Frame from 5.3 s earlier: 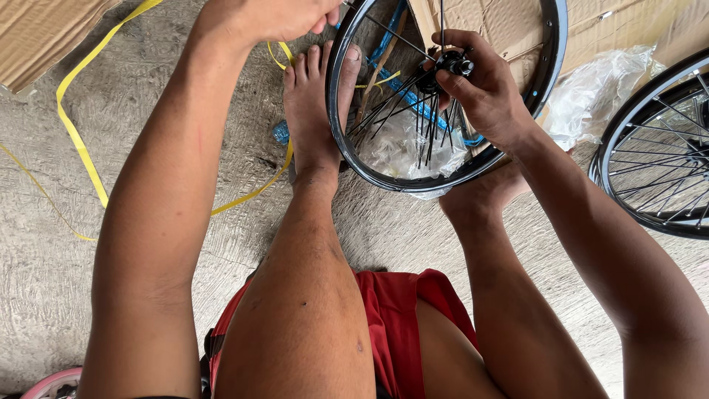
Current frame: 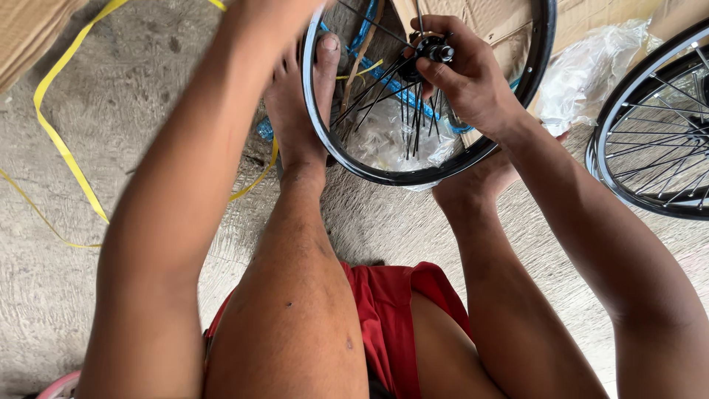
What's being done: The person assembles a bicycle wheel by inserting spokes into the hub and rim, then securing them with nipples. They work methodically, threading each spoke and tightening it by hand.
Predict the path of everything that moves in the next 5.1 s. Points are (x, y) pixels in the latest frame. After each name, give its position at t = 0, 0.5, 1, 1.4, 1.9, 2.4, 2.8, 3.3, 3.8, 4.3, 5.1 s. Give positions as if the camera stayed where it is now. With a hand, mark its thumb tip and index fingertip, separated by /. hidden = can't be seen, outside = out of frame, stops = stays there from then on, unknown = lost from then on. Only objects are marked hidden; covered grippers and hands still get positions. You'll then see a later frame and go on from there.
partly laced black bicycle wheel with hub and loose spokes: (430, 58) (431, 71) (448, 87) (448, 92) (455, 84) (464, 78) stops
right hand: (421, 64)/(415, 27) (437, 93)/(427, 48) (455, 125)/(455, 71) (434, 129)/(456, 78) (450, 115)/(466, 80) (476, 97)/(482, 60) (477, 92)/(481, 68) (465, 93)/(473, 69) (468, 98)/(479, 75) (486, 87)/(498, 78) (484, 85)/(495, 82)

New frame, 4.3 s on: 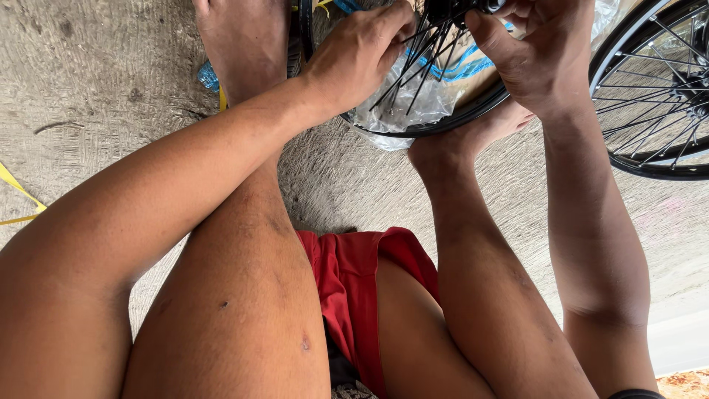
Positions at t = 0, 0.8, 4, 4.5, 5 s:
partly laced black bicycle wheel with hub and loose spokes: (448, 13) (447, 15) (441, 6) (449, 6) outside
left hand: (403, 42)/(405, 32) (388, 41)/(391, 32) outside/(478, 3) (442, 3)/(443, 14) (433, 16)/(425, 39)

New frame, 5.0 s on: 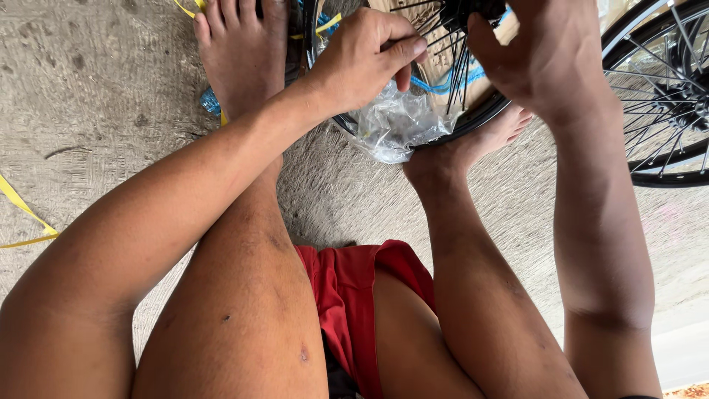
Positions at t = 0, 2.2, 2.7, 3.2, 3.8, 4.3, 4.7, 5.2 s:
partly laced black bicycle wheel with hub and loose spokes: (441, 22) (436, 30) (440, 30) (443, 28) (442, 30) (438, 34) (443, 33) (445, 40)
left hand: (424, 42)/(418, 63) outside outside (303, 26)/(296, 4) (308, 38)/outside (313, 66)/outside (316, 70)/outside (318, 74)/outside

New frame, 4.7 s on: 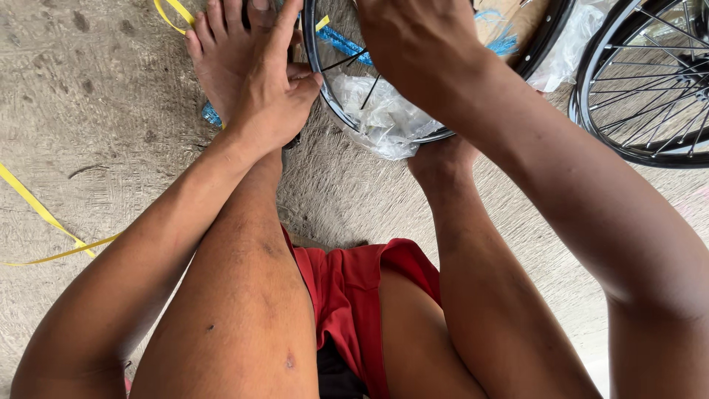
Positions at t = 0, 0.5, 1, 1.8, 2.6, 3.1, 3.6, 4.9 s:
partly laced black bicycle wheel with hub and loose spokes: (436, 22) (437, 30) (453, 31) (532, 11) (604, 122) (669, 148) (652, 149) (477, 145)
left hand: (312, 72)/outside (312, 76)/outside (335, 82)/outside (494, 106)/(470, 2) outside unknown

